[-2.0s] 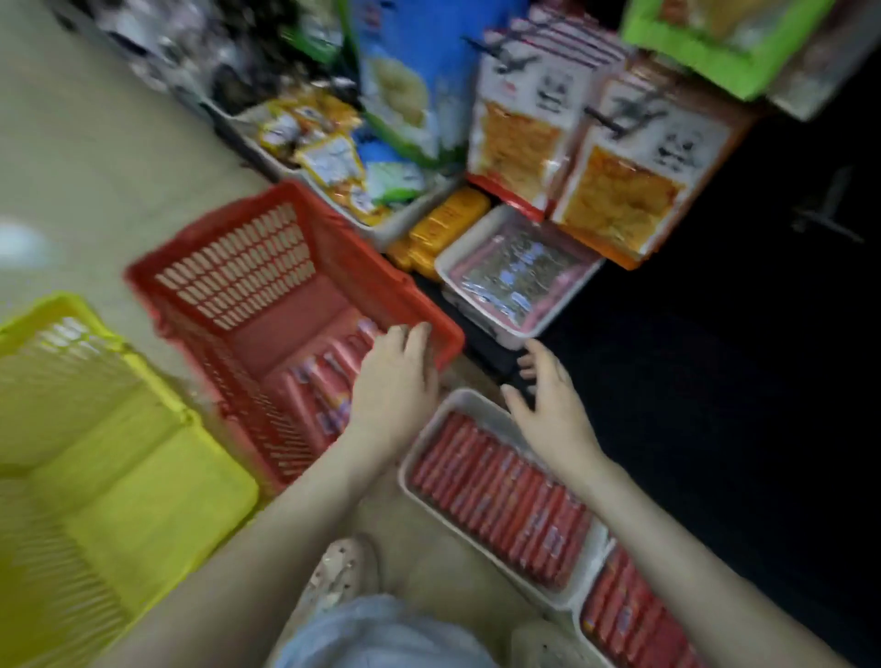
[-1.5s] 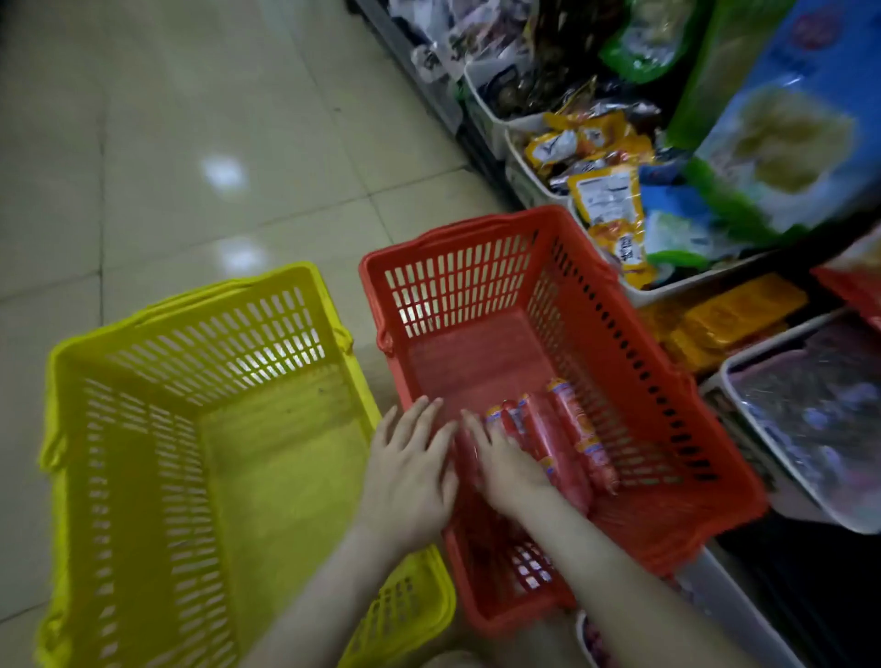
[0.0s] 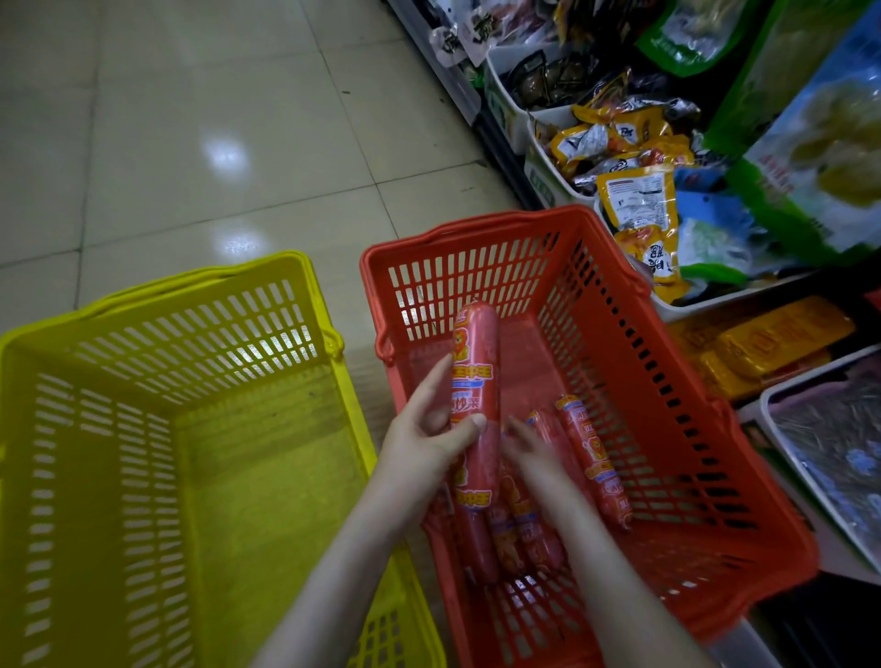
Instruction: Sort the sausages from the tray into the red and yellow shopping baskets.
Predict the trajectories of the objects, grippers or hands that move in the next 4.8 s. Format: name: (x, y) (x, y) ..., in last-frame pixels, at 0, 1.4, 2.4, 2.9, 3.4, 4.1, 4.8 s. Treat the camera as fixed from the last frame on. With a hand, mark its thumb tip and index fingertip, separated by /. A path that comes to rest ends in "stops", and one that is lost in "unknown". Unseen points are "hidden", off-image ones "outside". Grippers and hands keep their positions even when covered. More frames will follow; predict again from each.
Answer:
thick red sausage: (475, 406) (464, 399) hidden hidden hidden outside outside
thick red sausage: (505, 534) (502, 469) hidden hidden hidden hidden hidden
left hand: (486, 422)/(465, 357) (472, 411)/(448, 356) unknown
right hand: (477, 437)/(491, 415) (501, 507)/(479, 427) unknown

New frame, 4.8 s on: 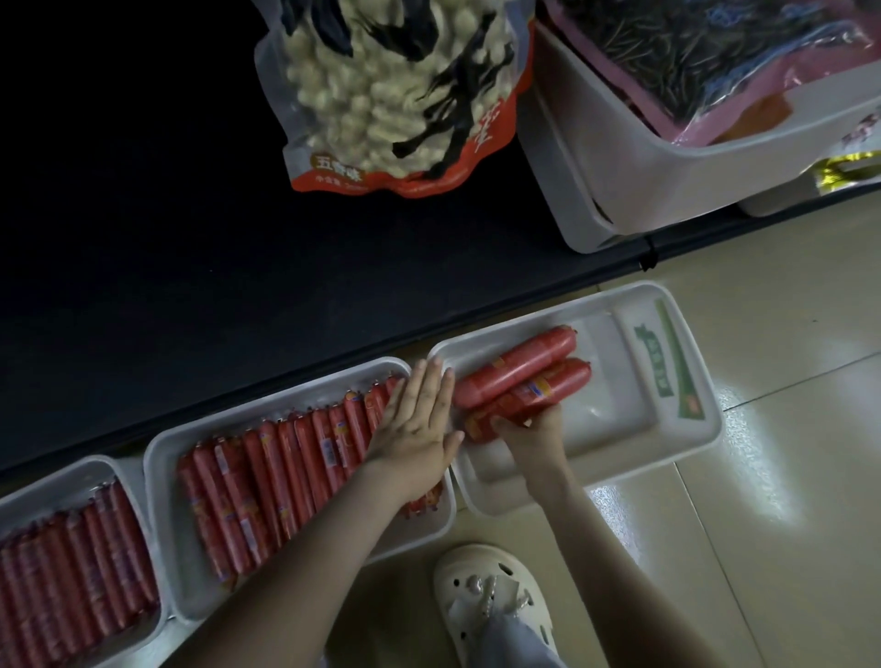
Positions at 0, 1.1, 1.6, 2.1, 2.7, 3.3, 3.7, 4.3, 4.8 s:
thick red sausage: (527, 398) hidden hidden hidden hidden hidden hidden hidden (511, 383)
thick red sausage: hidden hidden hidden hidden hidden outside outside hidden (353, 608)
left hand: (458, 421)/(443, 363) outside unknown
right hand: (490, 424)/(517, 399) (136, 536)/outside unknown

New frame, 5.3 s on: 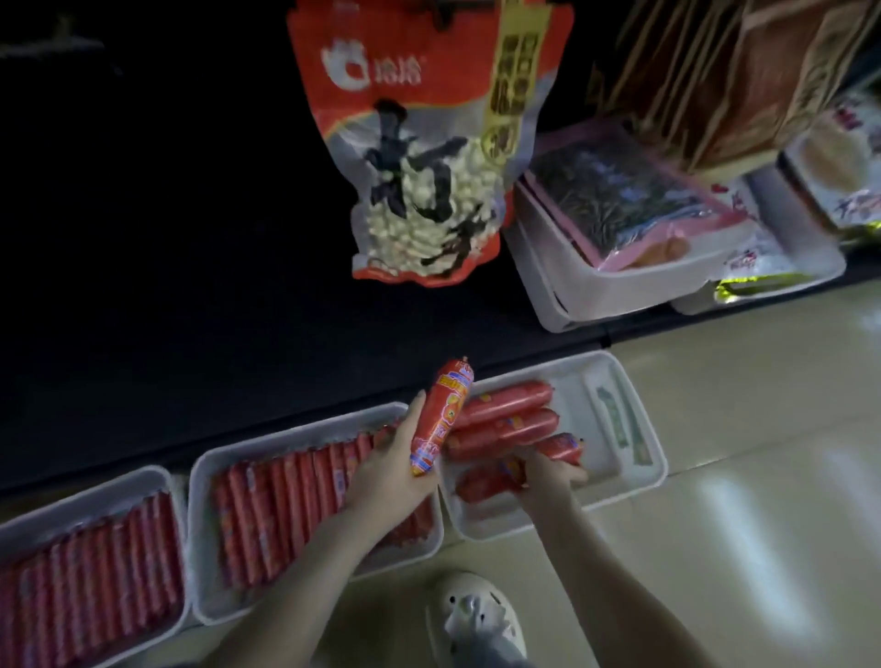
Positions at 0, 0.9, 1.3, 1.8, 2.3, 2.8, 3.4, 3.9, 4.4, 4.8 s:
thick red sausage: (440, 416) (518, 495) (480, 515) stops
thick red sausage: (520, 468) (520, 461) (491, 472) stops
left hand: (435, 461)/(418, 385) (502, 502)/(508, 453) (411, 439)/(412, 389) outside outside outside outside outside outside outside
right hand: (501, 438)/(515, 449) (524, 490)/(542, 429) (452, 486)/(442, 421) outside outside outside outside outside outside outside

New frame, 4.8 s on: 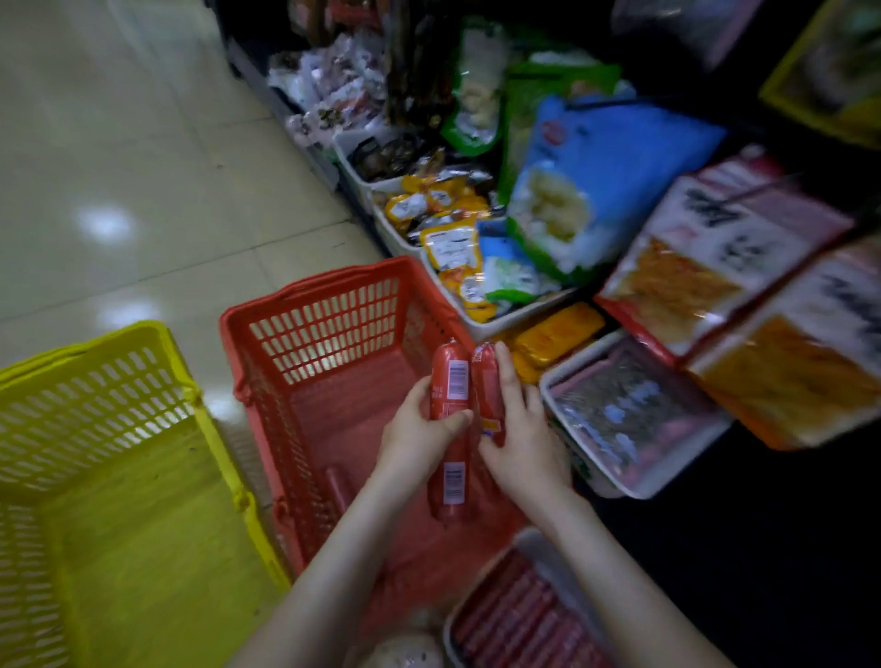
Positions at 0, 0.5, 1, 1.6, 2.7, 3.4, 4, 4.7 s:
thick red sausage: (452, 431) outside outside outside outside stops
thick red sausage: (489, 397) outside outside outside outside stops
thick red sausage: (451, 449) (451, 449) (451, 449) (451, 449) (451, 449) (451, 449) (381, 458) (286, 416)
left hand: (473, 412)/(449, 373) outside outside outside outside (295, 496)/(305, 473) (317, 457)/(312, 436) (287, 393)/(276, 381)
right hand: (476, 425)/(506, 341) outside outside outside unknown

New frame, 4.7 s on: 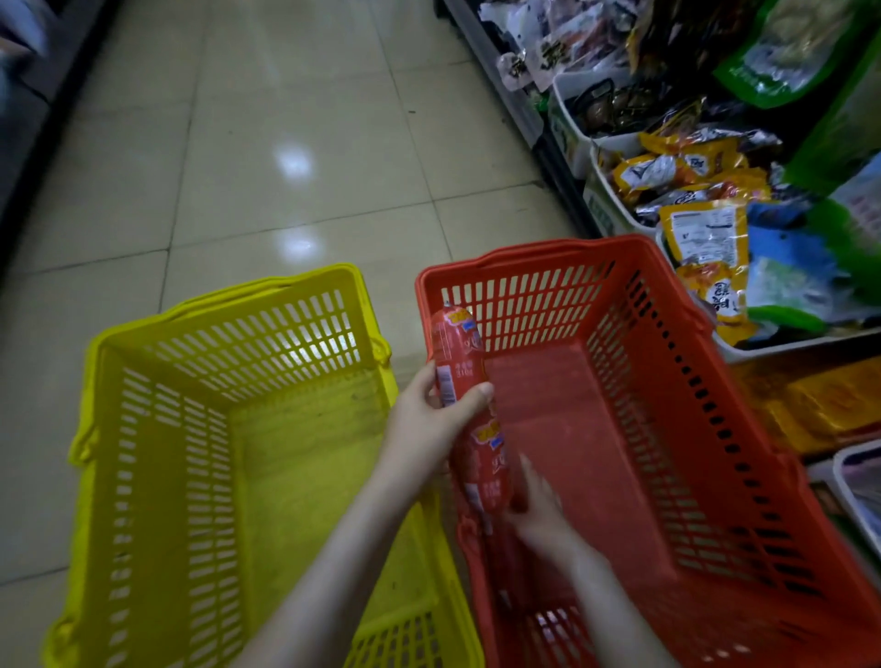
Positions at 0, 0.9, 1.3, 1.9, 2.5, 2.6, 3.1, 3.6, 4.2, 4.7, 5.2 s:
thick red sausage: (471, 409) (470, 410) (697, 491) hidden hidden hidden hidden hidden outside outside outside
thick red sausage: (504, 558) (531, 489) outside hidden hidden hidden hidden hidden hidden hidden hidden
left hand: (491, 390)/(476, 370) (489, 394)/(474, 367) (801, 485)/(721, 426) unknown
right hand: (474, 516)/(511, 459) (550, 527)/(534, 450) outside unknown

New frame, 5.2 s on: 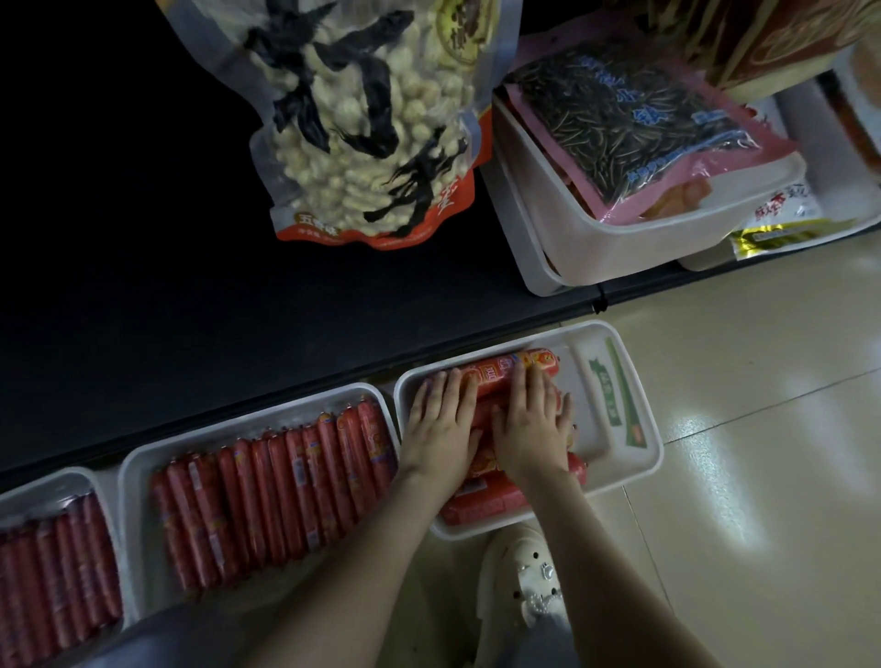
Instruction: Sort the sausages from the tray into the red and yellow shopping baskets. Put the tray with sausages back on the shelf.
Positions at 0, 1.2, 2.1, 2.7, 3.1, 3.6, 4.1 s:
white tray of thin sausages: (50, 572) (62, 557) (80, 633) (125, 612) outside (35, 491) (78, 387)
left hand: (470, 435)/(457, 389) outside outside outside outside outside outside
right hand: (497, 402)/(518, 363) (30, 640)/outside outside outside outside outside outside

